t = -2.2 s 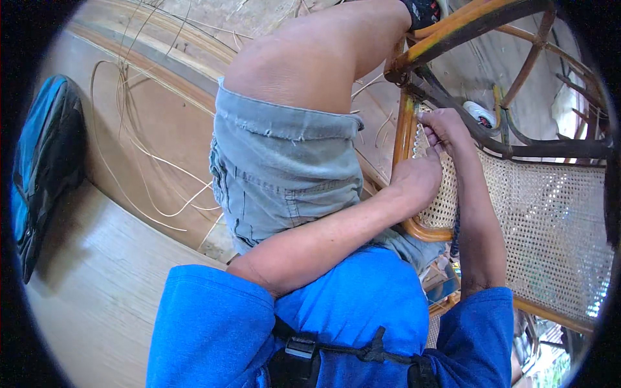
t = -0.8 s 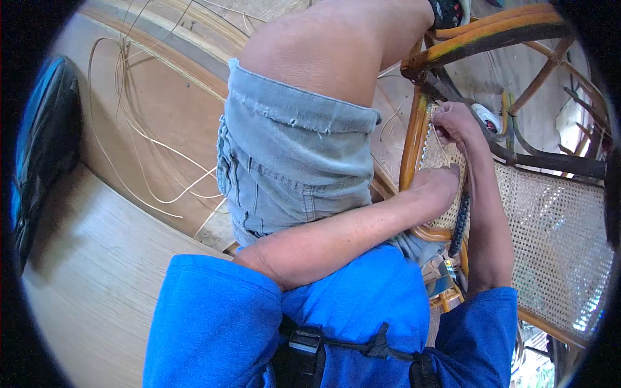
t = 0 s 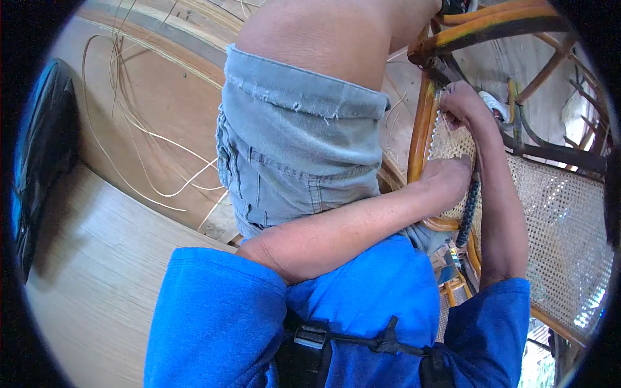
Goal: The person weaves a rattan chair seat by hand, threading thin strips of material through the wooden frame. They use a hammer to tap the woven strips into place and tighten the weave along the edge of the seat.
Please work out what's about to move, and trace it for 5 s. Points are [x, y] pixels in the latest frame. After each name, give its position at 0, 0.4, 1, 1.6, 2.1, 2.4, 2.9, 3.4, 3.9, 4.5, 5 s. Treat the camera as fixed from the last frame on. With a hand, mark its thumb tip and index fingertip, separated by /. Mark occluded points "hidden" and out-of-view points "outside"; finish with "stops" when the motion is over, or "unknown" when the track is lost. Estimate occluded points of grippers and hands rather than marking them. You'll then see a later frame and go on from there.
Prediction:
hammer with blue wrapped handle: [475, 186] [475, 186] hidden hidden hidden [487, 182] [489, 186] [485, 196] [484, 184] [471, 176] [463, 177]
thin rattan strip: [449, 136] [443, 134] [445, 134] [444, 133] [443, 134] [440, 133] [434, 130] [435, 132] [445, 109] stops
left hand: [454, 177]/[457, 168] [446, 178]/[450, 166] [445, 175]/[444, 166] [446, 176]/[448, 166] [443, 173]/[441, 155] [440, 127]/[432, 114] [444, 94]/[423, 85] [433, 114]/[412, 100] [417, 128]/[419, 117] [419, 129]/[422, 112] [422, 129]/[421, 119]
right hand: [438, 104]/[442, 111] [437, 101]/[439, 110] [444, 103]/[444, 109] [438, 105]/[439, 114] [443, 102]/[444, 111] [471, 170]/[475, 170] [464, 172]/[468, 172] [461, 180]/[457, 178] [457, 185]/[458, 177] [451, 176]/[449, 177] [447, 175]/[443, 179]

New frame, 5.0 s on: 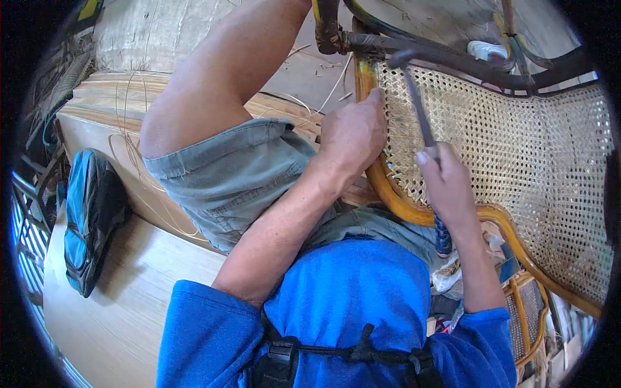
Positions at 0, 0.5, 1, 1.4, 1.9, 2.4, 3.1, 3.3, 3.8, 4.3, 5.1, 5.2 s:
hammer with blue wrapped handle: [431, 148] [426, 146] [427, 143] [472, 144] [472, 158] stops
thin rattan strip: [378, 83] [378, 86] [376, 85] [376, 97] [375, 112] [374, 129] [374, 129] [374, 129] [374, 129] [374, 129] hidden hidden
left hand: [373, 114]/[373, 103] [375, 116]/[373, 107] [382, 116]/[377, 108] [370, 101]/[359, 108] [357, 77]/[376, 87] [359, 67]/[377, 77] [364, 52]/[372, 59] [367, 50]/[375, 56] [359, 51]/[363, 58] [468, 269]/[478, 258] [451, 261]/[444, 258] [444, 258]/[438, 254]
right hand: [421, 154]/[427, 160] [417, 152]/[429, 156] [416, 153]/[430, 155] [467, 158]/[476, 151] [525, 232]/[525, 226] [443, 265]/[448, 263] [447, 263]/[448, 260] [449, 268]/[451, 264] [451, 269]/[451, 266] [461, 272]/[460, 267] [455, 257]/[451, 250] [451, 258]/[448, 250]

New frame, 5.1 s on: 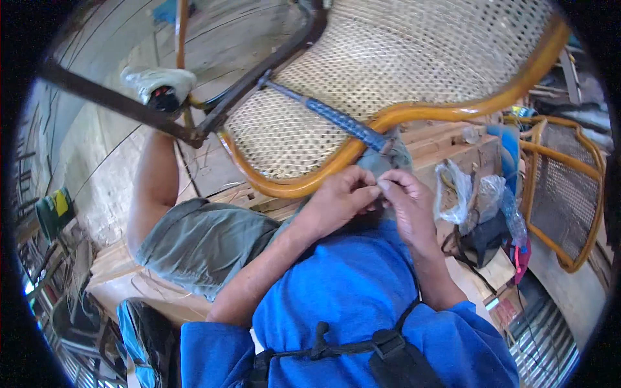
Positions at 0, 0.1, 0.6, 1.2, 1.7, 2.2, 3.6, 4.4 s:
black-handled scissors: [422, 227] [422, 227] [422, 227] [430, 223] [410, 206] [409, 206] hidden hidden
small rattan peg: [377, 185] [374, 190] [367, 180] [372, 174] [399, 186] [400, 185] [375, 191] [344, 182]
left hand: [380, 189]/[376, 192] [374, 192]/[370, 195] [364, 179]/[368, 179] [376, 177]/[376, 183] [402, 189]/[398, 199] [402, 190]/[398, 198] [369, 196]/[366, 195] [337, 186]/[343, 195]
right hand: [384, 182]/[379, 181] [382, 186]/[375, 184] [426, 218]/[429, 213] [427, 228]/[430, 208] [399, 218]/[404, 201] [397, 213]/[401, 201] [381, 190]/[379, 191] [357, 173]/[349, 180]

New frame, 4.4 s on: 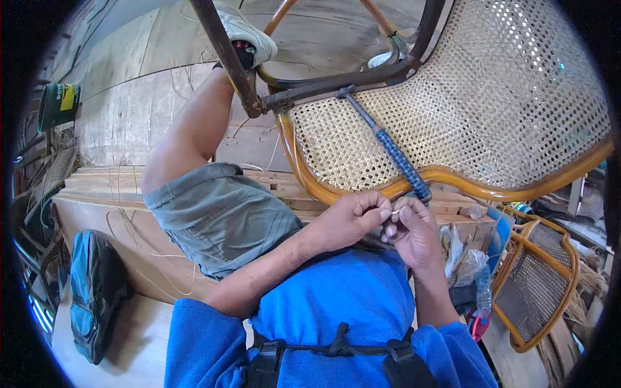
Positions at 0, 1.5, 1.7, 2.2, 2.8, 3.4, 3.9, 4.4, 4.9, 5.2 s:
thin rattan strip: [294, 150] [294, 150] [294, 150] [294, 150] [305, 148] [320, 138] [321, 138] [310, 152] [299, 159] [299, 162]
small rattan peg: [395, 212] [397, 208] [395, 209] [377, 175] [307, 107] [310, 119] [310, 117] hidden hidden hidden
left hand: [390, 213]/[388, 222] [390, 202]/[389, 222] [391, 203]/[389, 220] [365, 176]/[361, 183] [335, 168]/[340, 179] [360, 175]/[370, 181] [364, 178]/[373, 189] [304, 155]/[303, 166] [293, 119]/[295, 124] [297, 121]/[290, 133]
right hand: [410, 209]/[398, 212] [413, 202]/[401, 208] [409, 201]/[400, 210] [386, 165]/[381, 165] [306, 109]/[309, 107] [311, 115]/[315, 113] [311, 113]/[315, 110] [320, 141]/[328, 145] [331, 133]/[332, 134] [331, 133]/[332, 133]

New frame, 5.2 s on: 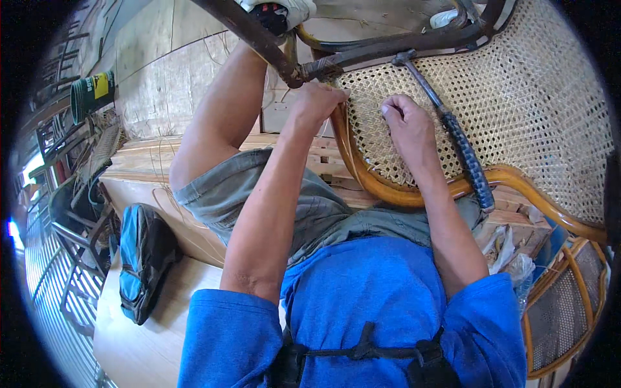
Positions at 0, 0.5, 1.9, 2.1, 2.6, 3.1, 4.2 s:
thin rattan strip: [349, 138] [340, 130] [335, 131] [332, 132] [336, 115] [336, 119] [334, 125]
left hand: [346, 90]/[339, 103] [341, 88]/[337, 95] [339, 95]/[329, 106] [333, 104]/[315, 110] [340, 98]/[325, 97] [336, 101]/[324, 97] [340, 92]/[330, 96]

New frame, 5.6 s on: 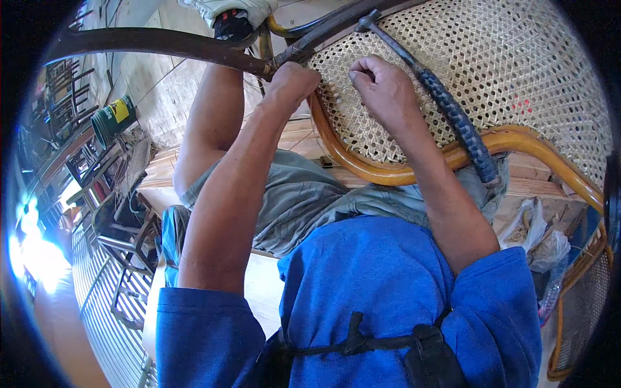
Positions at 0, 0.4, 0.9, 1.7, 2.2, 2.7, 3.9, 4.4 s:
thin rattan strip: [318, 105] [316, 109] [339, 118] [353, 133] [321, 91] [321, 89] [326, 94] [343, 84]
left hand: [300, 86]/[300, 88] [308, 87]/[305, 89] [315, 91]/[314, 88] [322, 85]/[322, 93] [311, 102]/[320, 111] [309, 100]/[319, 111] [346, 119]/[349, 124] [367, 134]/[366, 131]
right hand: [352, 72]/[355, 68] [354, 73]/[357, 71] [420, 56]/[425, 47] [426, 62]/[428, 48] [329, 70]/[316, 74] [332, 72]/[319, 73] [334, 69]/[332, 65] [335, 65]/[344, 59]

